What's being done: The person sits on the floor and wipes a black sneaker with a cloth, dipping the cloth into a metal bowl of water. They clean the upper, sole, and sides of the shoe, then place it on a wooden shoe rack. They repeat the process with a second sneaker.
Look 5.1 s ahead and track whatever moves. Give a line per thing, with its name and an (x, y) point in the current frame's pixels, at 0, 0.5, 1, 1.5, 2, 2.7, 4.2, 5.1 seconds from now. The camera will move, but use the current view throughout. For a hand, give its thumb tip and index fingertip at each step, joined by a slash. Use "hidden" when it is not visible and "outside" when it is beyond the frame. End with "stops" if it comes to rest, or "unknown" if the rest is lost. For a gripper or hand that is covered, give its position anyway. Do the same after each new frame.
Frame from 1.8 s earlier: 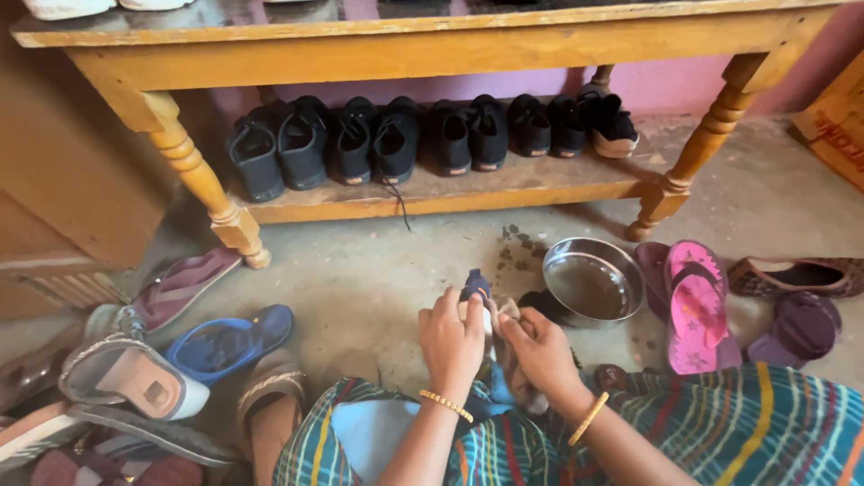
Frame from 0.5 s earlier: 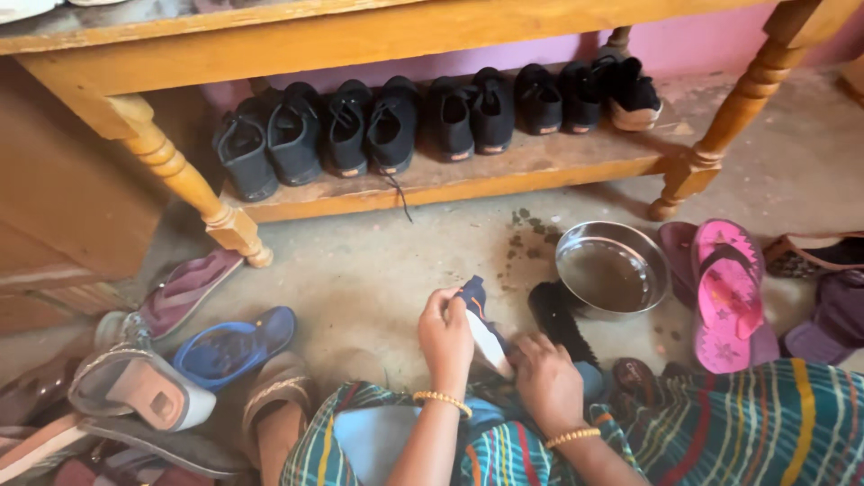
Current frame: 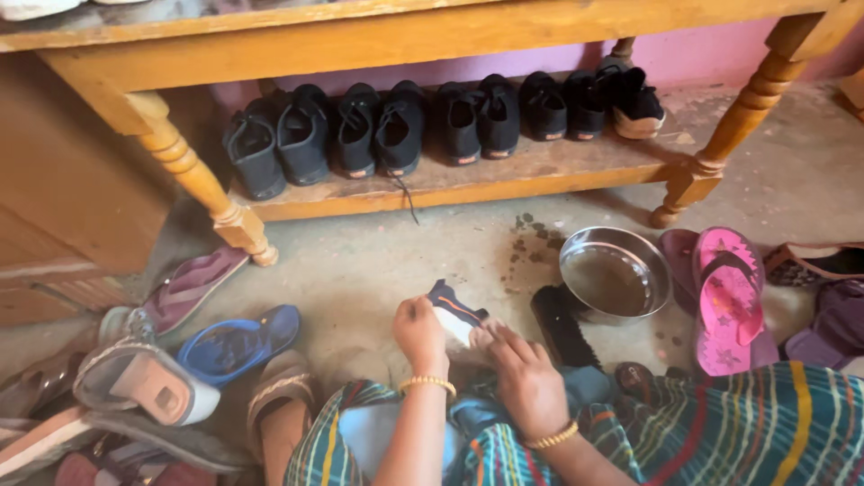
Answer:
navy slip-on sneaker with orange trim: (458, 316) (438, 286) (461, 317) (434, 271) (426, 325) (435, 346) (433, 347) (402, 336)
beige cloth: (482, 337) (449, 310) (524, 359) (470, 287) (548, 288) (511, 317) (432, 279) (432, 290)
left hand: (426, 295)/(432, 294) (419, 290)/(426, 293) (455, 298)/(417, 293) (427, 269)/(403, 271) (366, 280)/(397, 272) (388, 263)/(420, 262) (398, 269)/(387, 257) (334, 275)/(362, 256)
right hand: (496, 354)/(478, 328) (471, 322)/(456, 296) (534, 332)/(526, 328) (501, 339)/(468, 311) (576, 295)/(570, 263) (518, 304)/(502, 281) (420, 268)/(413, 251) (466, 349)/(443, 319)

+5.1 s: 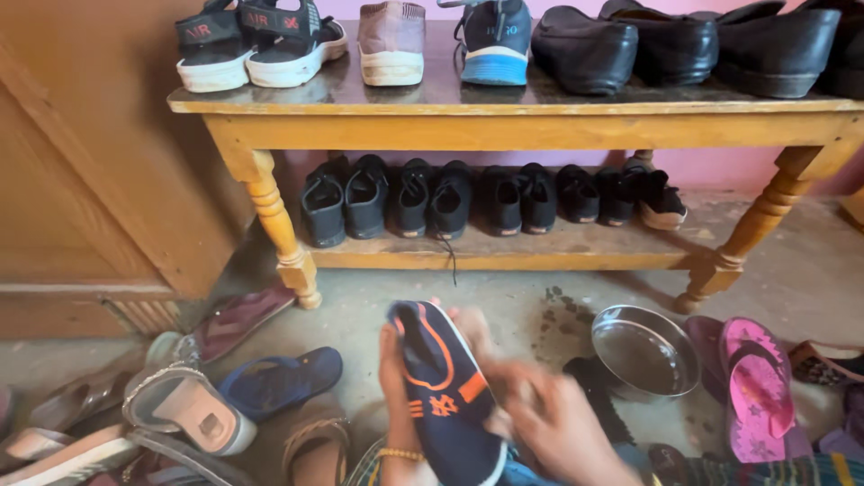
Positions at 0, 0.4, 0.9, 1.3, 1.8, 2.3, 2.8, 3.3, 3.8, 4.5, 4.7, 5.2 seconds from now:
navy slip-on sneaker with orange trim: (445, 392) (446, 386) (465, 399) (478, 400) (470, 388) (444, 393) (439, 360) (449, 409) (444, 395) (455, 381) (463, 366) (489, 342)
beige cloth: (486, 348) (530, 324) (477, 332) (478, 312) (529, 369) (503, 454) (455, 429) (501, 334) (497, 433) (509, 408) (521, 381) (479, 336)
left hand: (389, 326)/(415, 312) (412, 319)/(442, 314) (412, 321)/(421, 320) (417, 317)/(432, 308) (420, 316)/(416, 315) (390, 317)/(399, 317) (380, 322)/(396, 318) (382, 318)/(412, 324) (377, 316)/(400, 319) (391, 319)/(390, 332) (398, 322)/(398, 328) (474, 331)/(458, 309)
right hand: (515, 407)/(494, 377) (543, 308)/(522, 291) (489, 385)/(493, 366) (488, 316)/(482, 323) (522, 381)/(525, 366) (501, 455)/(477, 447) (471, 456)/(444, 435) (491, 321)/(475, 311) (531, 419)/(499, 427) (481, 442)/(495, 399) (494, 415)/(492, 386) (505, 371)/(504, 346)

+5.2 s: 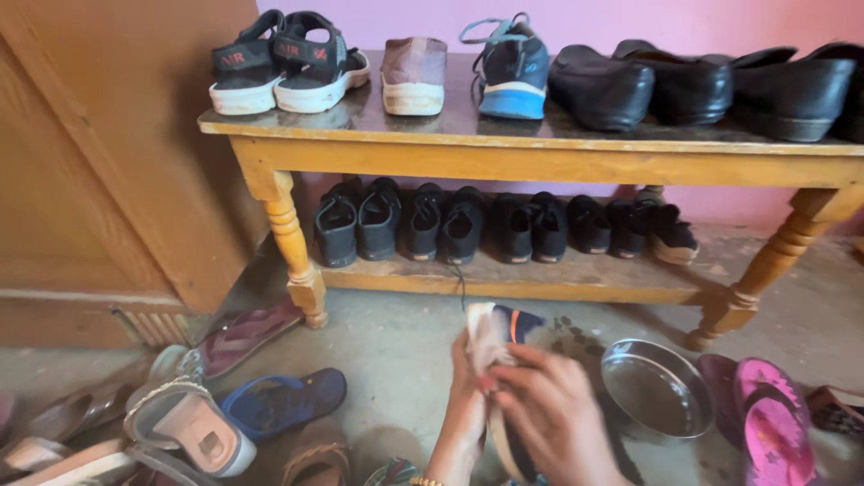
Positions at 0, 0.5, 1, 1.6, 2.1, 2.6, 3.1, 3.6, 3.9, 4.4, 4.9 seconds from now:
navy slip-on sneaker with orange trim: (499, 364) (498, 378) (514, 391) (441, 360) (439, 356) (481, 342) (663, 201) (641, 213) (640, 220) (694, 208) (783, 169)
beige cloth: (491, 358) (497, 324) (547, 330) (532, 416) hidden hidden hidden hidden hidden hidden hidden
mauve knit shoe: (413, 77) (413, 77) (413, 77) (413, 77) (413, 77) (413, 77) (413, 77) (435, 50) (421, 30) (447, 13) (447, 13)
lace-up sneaker with blue sole: (513, 76) (513, 76) (513, 76) (513, 76) (513, 76) (513, 76) (513, 76) (513, 76) (513, 76) (525, 66) (491, 60)
left hand: (486, 352)/(470, 329) (511, 360)/(469, 313) (533, 406)/(496, 326) (390, 344)/(419, 310) (405, 367)/(385, 338) (488, 349)/(431, 339) (601, 251)/(600, 188) (446, 86)/(360, 39) (416, 69)/(372, 48) (553, 93)/(520, 47) (614, 55)/outside
right hand: (516, 395)/(516, 370) (490, 323)/(488, 315) (502, 303)/(494, 305) (525, 396)/(508, 403) (523, 300)/(516, 295) (556, 355)/(527, 332) (675, 247)/(641, 198) (627, 267)/(620, 215) (630, 265)/(629, 213) (667, 264)/(673, 200) (761, 231)/(758, 171)

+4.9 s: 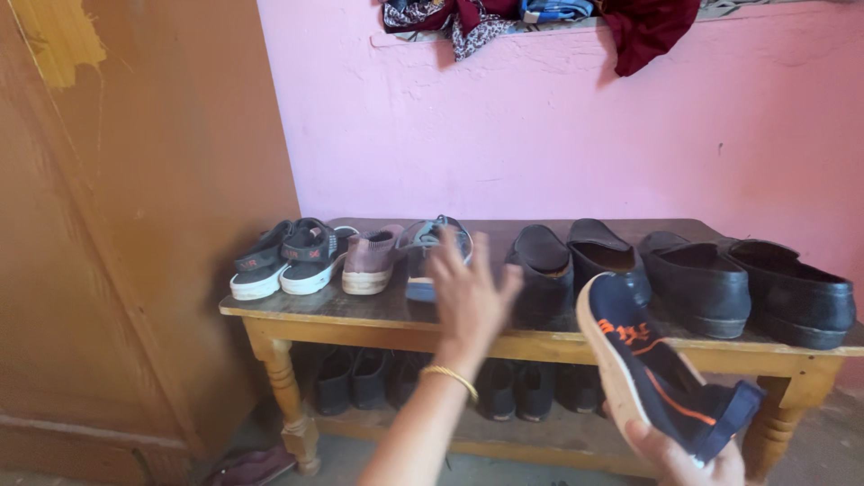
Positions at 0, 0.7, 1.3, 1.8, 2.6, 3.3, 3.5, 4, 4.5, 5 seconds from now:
navy slip-on sneaker with orange trim: (659, 371) (740, 388) (648, 340) (559, 288) (697, 317) (674, 327) (674, 322) (755, 316) outside outside
lace-up sneaker with blue sole: (435, 257) (435, 257) (446, 254) (481, 266) (457, 252) (428, 255) stops
black leather loafer: (541, 270) (536, 257) (544, 265) (544, 265) (544, 265) (544, 265) (537, 259) (484, 259) stops
black leather loafer: (606, 254) (606, 254) (606, 254) (606, 254) (606, 254) (606, 254) (606, 254) (606, 254) (548, 243) (536, 228)
left hand: (521, 264)/(474, 227) (562, 290)/(524, 251) (466, 279)/(416, 255) (452, 269)/(433, 268) (476, 274)/(456, 245) (481, 259)/(456, 211) (575, 284)/(551, 251) (591, 271)/(565, 229) (579, 283)/(564, 260) (561, 258)/(546, 238)
right hand: (639, 430)/(647, 367) (717, 441)/(731, 379) (632, 391)/(655, 336) (541, 328)/(557, 293) (666, 347)/(687, 312) (649, 361)/(677, 324) (646, 358)/(674, 317) (724, 351)/(759, 306) outside (853, 400)/outside

